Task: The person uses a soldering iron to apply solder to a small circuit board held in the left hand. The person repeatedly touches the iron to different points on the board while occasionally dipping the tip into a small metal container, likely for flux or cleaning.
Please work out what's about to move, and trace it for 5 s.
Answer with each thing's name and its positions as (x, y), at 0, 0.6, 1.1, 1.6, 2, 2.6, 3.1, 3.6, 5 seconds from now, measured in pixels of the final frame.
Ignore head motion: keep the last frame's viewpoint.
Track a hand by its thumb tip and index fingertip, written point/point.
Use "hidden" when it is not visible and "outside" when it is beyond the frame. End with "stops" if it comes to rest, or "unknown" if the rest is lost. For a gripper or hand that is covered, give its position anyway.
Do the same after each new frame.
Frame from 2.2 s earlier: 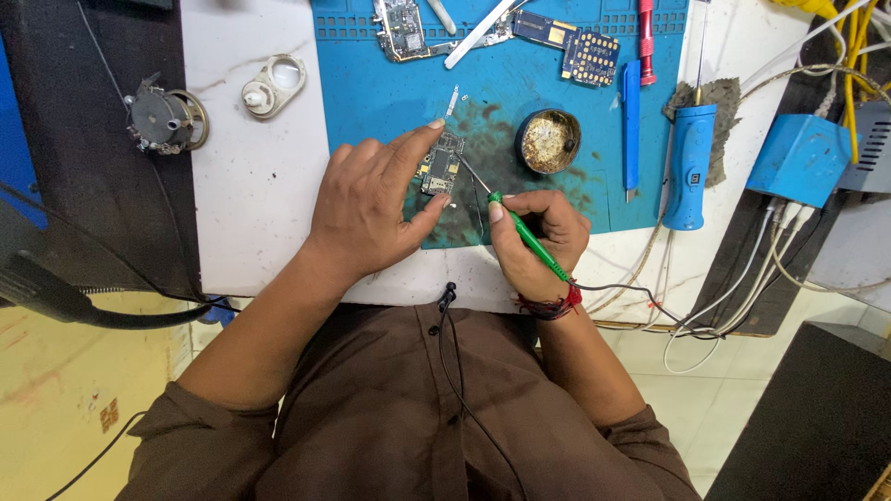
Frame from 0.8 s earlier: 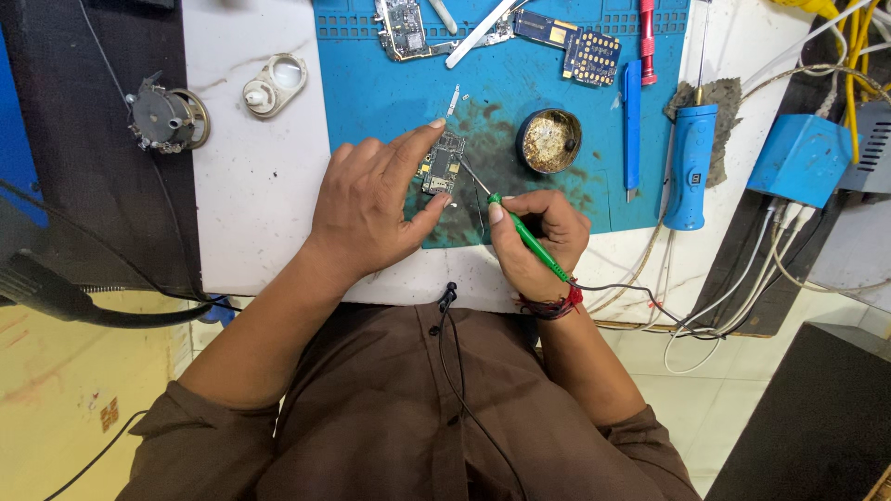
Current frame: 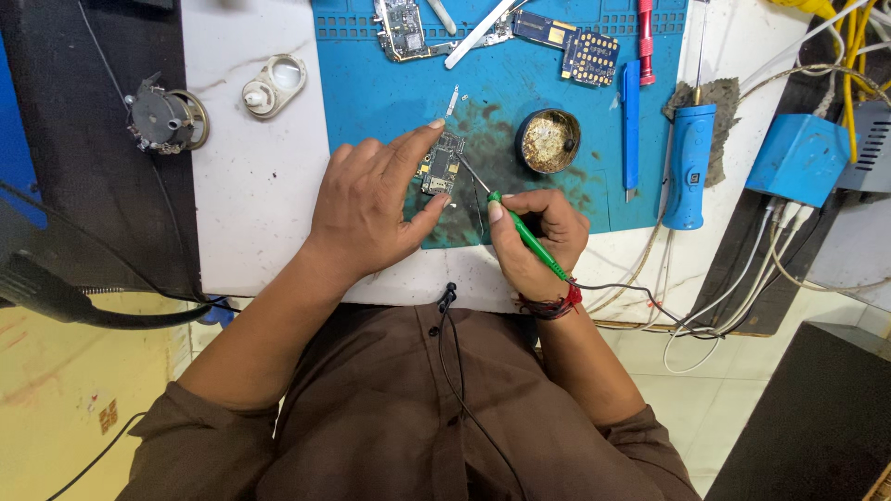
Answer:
left hand: (444, 201)/(436, 123) (442, 199)/(436, 122) (441, 200)/(436, 123) (442, 199)/(436, 122) (443, 199)/(435, 121) (443, 199)/(437, 122) (444, 200)/(435, 123) (443, 200)/(435, 123) (425, 191)/(431, 118)

